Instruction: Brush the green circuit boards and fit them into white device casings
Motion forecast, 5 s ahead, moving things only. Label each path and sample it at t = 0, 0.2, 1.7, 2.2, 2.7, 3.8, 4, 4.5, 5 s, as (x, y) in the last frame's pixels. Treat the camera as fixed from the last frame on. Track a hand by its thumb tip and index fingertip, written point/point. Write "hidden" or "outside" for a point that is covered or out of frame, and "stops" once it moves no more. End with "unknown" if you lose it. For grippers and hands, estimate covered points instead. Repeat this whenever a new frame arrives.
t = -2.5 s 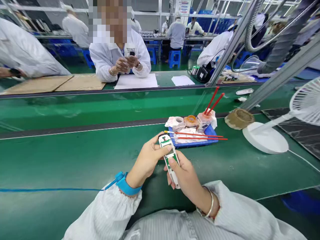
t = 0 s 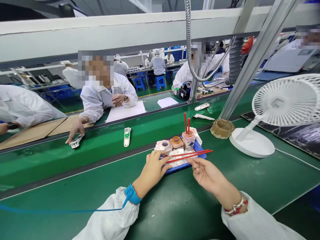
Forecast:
white device casing: (203, 117) (203, 117) (203, 117) (192, 118) hidden (165, 170) (179, 159) (175, 161) (131, 209)
green circuit board: (210, 111) (210, 111) (210, 111) (210, 111) hidden (186, 164) (201, 152) (194, 151) (148, 202)
red-handled brush: (187, 157) (188, 156) hidden hidden hidden (222, 170) (230, 163) (251, 151) (220, 172)
left hand: (170, 165)/(172, 157) (170, 165)/(173, 160) (170, 115)/(170, 117) (180, 121)/(180, 122) unknown

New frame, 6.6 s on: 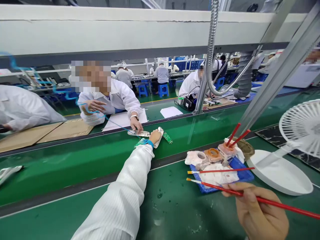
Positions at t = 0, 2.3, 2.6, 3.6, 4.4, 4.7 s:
white device casing: (158, 137) (103, 170) (103, 170) (105, 152) hidden hidden
green circuit board: (167, 137) (120, 168) (120, 168) (115, 153) outside hidden
red-handled brush: (253, 197) (248, 194) (247, 195) (225, 178) (230, 185) (230, 185)
left hand: (164, 132)/(162, 130) outside outside (111, 145)/(109, 144) (121, 205)/(129, 190) outside/(122, 210)
right hand: (246, 192)/(246, 191) (245, 190)/(240, 188) (246, 192)/(241, 190) (223, 169)/(233, 180) (145, 213)/(137, 207) outside

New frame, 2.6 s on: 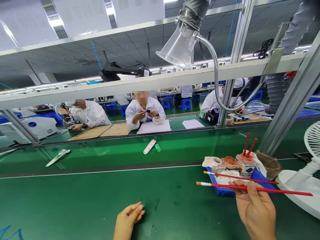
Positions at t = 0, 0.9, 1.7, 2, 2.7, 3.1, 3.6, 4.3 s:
white device casing: (150, 147) (143, 144) (154, 174) (158, 191) (167, 191) (172, 190) (168, 193) (174, 197)
green circuit board: (158, 147) (149, 147) (170, 177) (177, 215) (179, 211) (180, 210) (175, 200) (178, 190)
red-handled brush: (254, 189) (241, 183) stops
left hand: (144, 204)/(142, 204) (144, 143)/(143, 142) (158, 169)/(161, 166) (158, 188)/(159, 170) (161, 195)/(173, 186) (167, 193)/(179, 188) (171, 189)/(176, 183) (171, 186)/(166, 168)
right hand: (249, 183)/(247, 185) (239, 173)/(249, 186) (172, 172)/(167, 173) (175, 205)/(166, 193) (173, 206)/(170, 191) (173, 195)/(173, 192) (170, 188)/(175, 190) (174, 186)/(177, 186)

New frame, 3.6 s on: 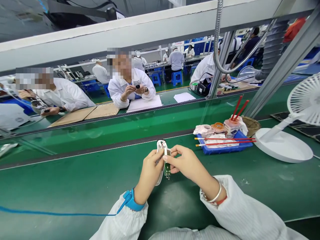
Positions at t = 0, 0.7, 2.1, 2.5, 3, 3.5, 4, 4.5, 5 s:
white device casing: (161, 160) (167, 162) (158, 160) (156, 164) (160, 162) (169, 149) (158, 122) (158, 118) (111, 145)
green circuit board: (167, 165) (171, 155) (158, 156) (155, 159) (159, 159) (168, 146) (158, 121) (158, 117) (110, 144)
left hand: (164, 156)/(169, 151) (164, 153)/(158, 140) (168, 156)/(161, 145) (163, 152)/(159, 147) (167, 150)/(165, 145) (166, 143)/(165, 140) (155, 116)/(155, 116) (152, 115)/(151, 115) (159, 149)/(160, 156)
right hand: (163, 155)/(168, 156) (167, 153)/(170, 153) (168, 161)/(167, 152) (165, 165)/(167, 154) (165, 162)/(166, 166) (168, 155)/(167, 159) (175, 157)/(174, 156) (175, 154)/(175, 159) (171, 164)/(172, 166)

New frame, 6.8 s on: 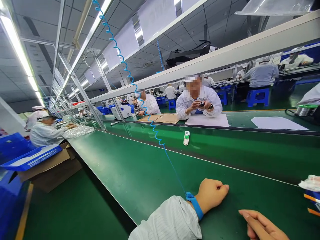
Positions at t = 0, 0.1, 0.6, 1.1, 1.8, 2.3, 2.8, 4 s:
red-handled brush: (315, 213) (315, 213) (315, 213) (315, 213) (315, 213) outside hidden hidden
left hand: (227, 186)/(226, 198) (227, 186)/(226, 198) (227, 186)/(225, 199) (226, 185)/(223, 198) (228, 182)/(221, 192) (228, 181)/(221, 192) (228, 181)/(223, 191) (301, 170)/(312, 165)

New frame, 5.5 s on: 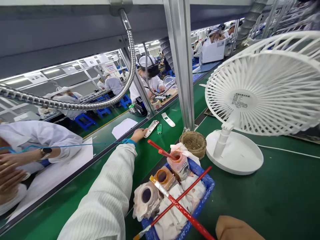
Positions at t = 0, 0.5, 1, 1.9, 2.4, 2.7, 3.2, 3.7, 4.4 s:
white device casing: (151, 129) (149, 135) (127, 146) hidden hidden hidden hidden hidden hidden
green circuit board: (159, 129) (158, 132) (132, 141) hidden hidden hidden hidden hidden hidden
left hand: (148, 131)/(147, 129) (150, 130)/(149, 130) (130, 137)/(130, 137) unknown

